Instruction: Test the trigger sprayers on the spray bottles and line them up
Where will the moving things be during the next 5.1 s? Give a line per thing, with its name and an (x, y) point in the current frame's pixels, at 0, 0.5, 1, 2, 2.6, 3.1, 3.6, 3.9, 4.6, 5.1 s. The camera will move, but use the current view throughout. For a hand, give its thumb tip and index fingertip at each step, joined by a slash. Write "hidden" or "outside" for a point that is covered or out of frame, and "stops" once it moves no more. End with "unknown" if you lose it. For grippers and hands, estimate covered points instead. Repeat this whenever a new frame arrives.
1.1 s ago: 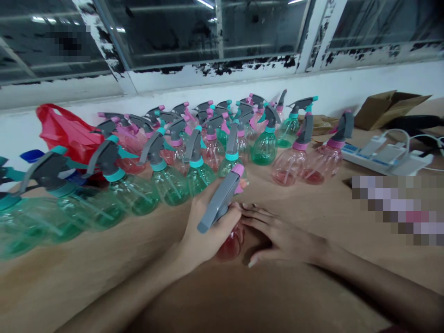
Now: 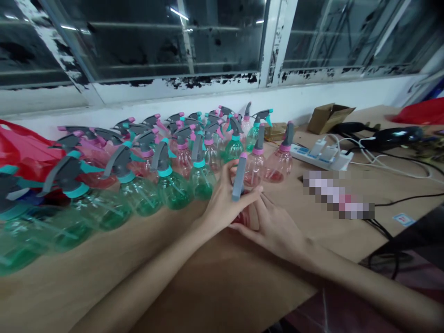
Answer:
pink spray bottle with grey trigger head: (240, 199) (233, 173) (227, 167) stops
pink spray bottle with grey trigger head: (255, 160) (255, 160) (255, 160) (254, 166) (228, 215) (152, 255) (139, 250) (140, 249) (137, 250) (140, 245)
left hand: (259, 189)/(243, 164) (213, 225)/(215, 212) (206, 236)/(211, 226) (217, 232)/(223, 227) (233, 220)/(219, 182) (158, 233)/(165, 204) (151, 231)/(165, 213) (153, 233)/(168, 208) (150, 233)/(156, 229) (154, 224)/(165, 207)
right hand: (234, 225)/(241, 199) (232, 184)/(239, 165) (227, 178)/(232, 159) (252, 168)/(261, 161) (216, 234)/(231, 216) (134, 309)/(161, 242) (201, 246)/(196, 220) stops

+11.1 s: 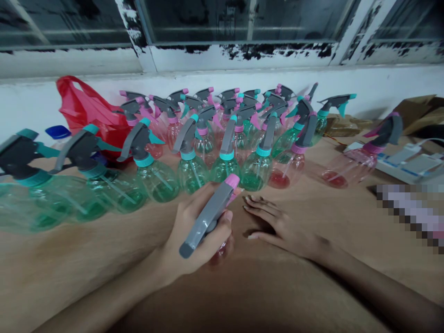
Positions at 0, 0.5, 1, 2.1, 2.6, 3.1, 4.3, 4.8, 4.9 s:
left hand: (228, 213)/(246, 196) (228, 212)/(246, 196) (228, 214)/(245, 196) (227, 214)/(247, 197) (228, 213)/(246, 196) (227, 216)/(247, 197) (229, 213)/(245, 200) (228, 211)/(235, 207) (228, 209)/(236, 198)

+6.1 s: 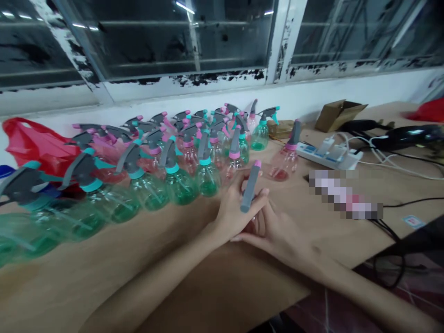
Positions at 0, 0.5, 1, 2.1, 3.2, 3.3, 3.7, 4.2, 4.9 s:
pink spray bottle with grey trigger head: (251, 206) (271, 182) (260, 159) stops
pink spray bottle with grey trigger head: (287, 157) (287, 157) (287, 157) (284, 155) (220, 220) (211, 223) (171, 224) stops
left hand: (267, 191)/(262, 176) (265, 199)/(253, 172) (243, 219)/(243, 211) (265, 204)/(263, 193) (232, 216)/(230, 188) (224, 216)/(224, 191) (176, 210)/(183, 190) (176, 211)/(184, 193) (179, 208)/(184, 210)
right hand: (239, 237)/(247, 200) (265, 194)/(270, 173) (258, 169)/(263, 152) (278, 150)/(284, 141) (200, 247)/(206, 222) (189, 254)/(196, 224) (147, 275)/(160, 216) (209, 231)/(204, 215) (210, 232)/(203, 214)

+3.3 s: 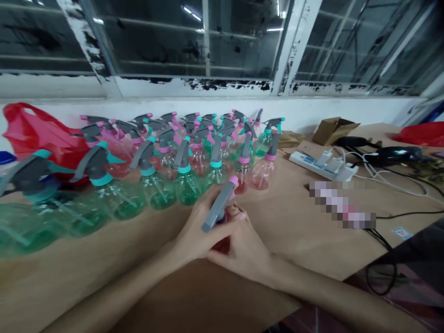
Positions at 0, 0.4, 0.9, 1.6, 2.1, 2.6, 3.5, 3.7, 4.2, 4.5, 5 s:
pink spray bottle with grey trigger head: (222, 224) (182, 223) stops
left hand: (240, 217)/(240, 193) (191, 208)/(198, 189) (192, 209)/(199, 192) (194, 206)/(199, 209) (192, 206)/(196, 209) (191, 206)/(200, 202) (188, 208)/(195, 207) (189, 208)/(191, 209) (190, 206)/(198, 204) stops
right hand: (202, 254)/(208, 224) (161, 273)/(172, 213) (217, 232)/(211, 216) (217, 234)/(209, 215) stops

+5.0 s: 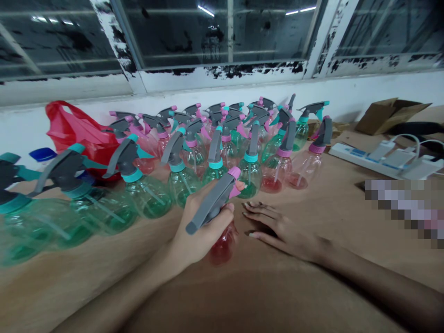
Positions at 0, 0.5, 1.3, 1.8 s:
left hand: (230, 205)/(239, 202) (230, 205)/(236, 205) (227, 204)/(232, 204) (227, 203)/(230, 207)

